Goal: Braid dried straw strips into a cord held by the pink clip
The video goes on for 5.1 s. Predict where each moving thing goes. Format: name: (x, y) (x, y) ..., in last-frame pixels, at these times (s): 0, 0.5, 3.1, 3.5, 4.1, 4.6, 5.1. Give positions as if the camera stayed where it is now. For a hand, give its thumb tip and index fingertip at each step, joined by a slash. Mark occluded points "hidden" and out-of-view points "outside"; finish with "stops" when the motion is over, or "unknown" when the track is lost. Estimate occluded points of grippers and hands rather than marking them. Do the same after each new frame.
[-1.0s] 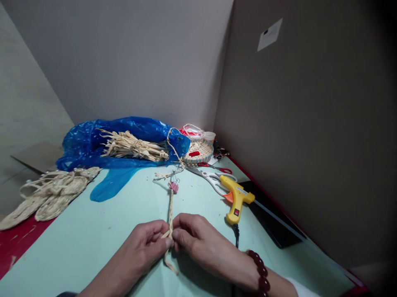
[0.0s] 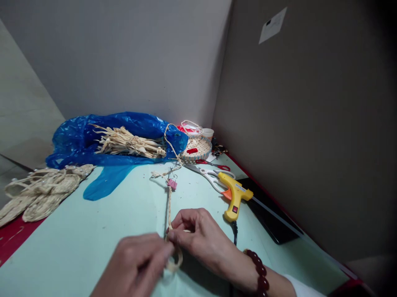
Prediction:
braided straw cord: (169, 221) (169, 220) (165, 219) (167, 223) (164, 220) (155, 218) (147, 200)
right hand: (169, 237)/(169, 241) (177, 239)/(172, 244) (169, 197)/(163, 211) (172, 246)/(177, 250) (176, 227)/(170, 235) (173, 178)/(171, 184) (170, 180)/(173, 185)

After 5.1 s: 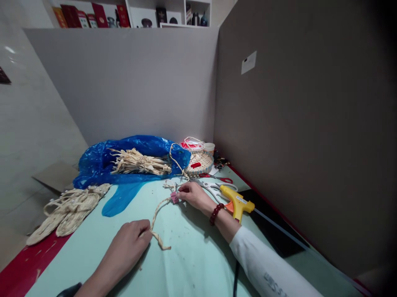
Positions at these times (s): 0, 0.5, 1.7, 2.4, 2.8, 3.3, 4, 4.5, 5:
braided straw cord: (155, 214) (152, 201) (171, 193) (170, 190) (170, 189) (170, 189) (171, 189) (171, 193) (167, 198)
left hand: (149, 228)/(143, 241) (146, 212)/(140, 217) (168, 200)/(164, 206) (170, 195)/(166, 204) (168, 194)/(167, 202) (168, 195)/(170, 200) (170, 198)/(173, 202) (170, 198)/(171, 208) (170, 205)/(170, 216)
right hand: (175, 195)/(178, 200) (176, 197)/(182, 190) (177, 200)/(180, 195) (179, 196)/(181, 194) (180, 193)/(181, 195) (182, 192)/(182, 194) (183, 194)/(181, 194) (180, 196)/(177, 197) (181, 200)/(177, 203)

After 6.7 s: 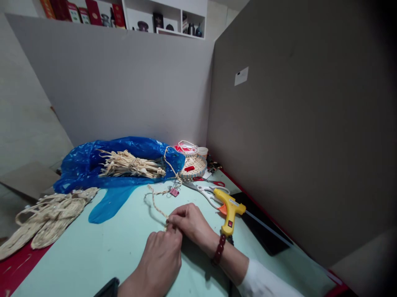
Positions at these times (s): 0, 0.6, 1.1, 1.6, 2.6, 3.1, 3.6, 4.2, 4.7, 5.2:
braided straw cord: (159, 210) (156, 208) (161, 208) (158, 207) (174, 211) (163, 204) (160, 193) (164, 194) (160, 195) (161, 197)
pink binder clip: (174, 192) (174, 192) (174, 192) (174, 192) (174, 192) (177, 181) (171, 188) (170, 187) (170, 189) (166, 186)
left hand: (169, 240)/(178, 240) (170, 219)/(172, 225) (169, 216)/(169, 225) (166, 215)/(162, 223) unknown
right hand: (170, 220)/(166, 227) (166, 216)/(161, 230) (169, 221)/(168, 218) (163, 223)/(167, 223) (176, 197)/(174, 209) (179, 190)/(177, 185) (178, 192)/(176, 195) (172, 190)/(176, 194) (169, 192)/(171, 199) (170, 188)/(173, 186)

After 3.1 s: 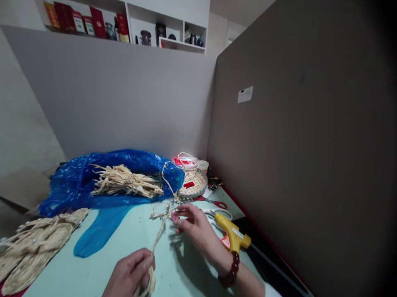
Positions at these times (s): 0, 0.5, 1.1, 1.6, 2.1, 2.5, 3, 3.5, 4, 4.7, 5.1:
braided straw cord: (159, 235) (156, 220) (161, 220) (155, 221) (157, 223) (158, 224) (158, 225) (161, 228) (161, 227) (162, 224) (161, 227)
pink binder clip: (175, 217) (168, 221) (168, 227) (167, 229) (164, 223) stops
left hand: (160, 250)/(149, 274) (159, 225)/(151, 241) (163, 224)/(157, 237) (157, 226)/(151, 238) (158, 228)/(152, 240) (157, 229)/(151, 241) (158, 229)/(150, 242) (159, 230)/(154, 242) (159, 230)/(154, 242) (160, 229)/(166, 235) (163, 233)/(159, 243)
right hand: (177, 219)/(175, 211) (176, 216)/(174, 220) (170, 216)/(174, 220) (166, 220)/(168, 227) (167, 216)/(171, 210) (167, 215)/(174, 208) (169, 216)/(176, 211) (169, 217)/(182, 209) (167, 215)/(181, 209) (169, 214)/(183, 210) (168, 216)/(173, 212)

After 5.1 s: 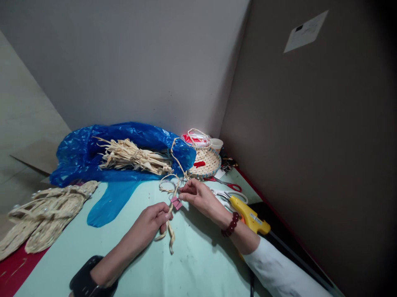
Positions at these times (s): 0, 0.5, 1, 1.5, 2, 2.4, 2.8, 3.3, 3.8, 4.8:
braided straw cord: (171, 206) (170, 219) (171, 223) (174, 224) (170, 225) (173, 227) (173, 228) (176, 229) (174, 229) (177, 231)
left hand: (173, 212)/(169, 221) (176, 225)/(172, 232) (178, 228)/(174, 233) (180, 235)/(174, 238) (176, 237)/(173, 238) (175, 237)/(174, 237) (174, 241)/(169, 264) (168, 248)/(171, 260) (161, 276)/(179, 267) (184, 242)/(173, 253)
right hand: (179, 196)/(183, 192) (180, 222)/(181, 224) (179, 236)/(177, 247) (176, 244)/(176, 246) (164, 261)/(166, 262) (178, 240)/(171, 247) (179, 242)/(176, 252) (181, 240)/(181, 247) (177, 246)/(176, 249) (188, 251)/(184, 260)

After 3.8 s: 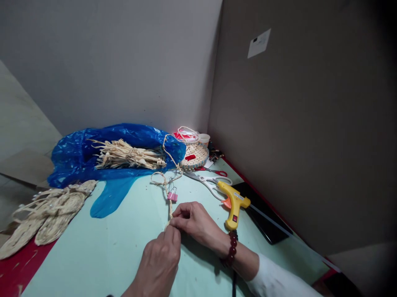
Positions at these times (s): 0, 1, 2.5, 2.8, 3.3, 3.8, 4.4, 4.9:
left hand: (162, 246)/(177, 240) (179, 217)/(171, 227) (175, 220)/(172, 235) (175, 224)/(169, 240) (173, 224)/(169, 241) (175, 251)/(185, 258) (184, 219)/(178, 228) (180, 217)/(177, 229)
right hand: (173, 221)/(173, 224) (183, 224)/(180, 231) (179, 221)/(176, 224) (178, 222)/(177, 228) (179, 221)/(177, 226) (178, 226)/(176, 230) (184, 225)/(181, 223) (184, 223)/(183, 227)

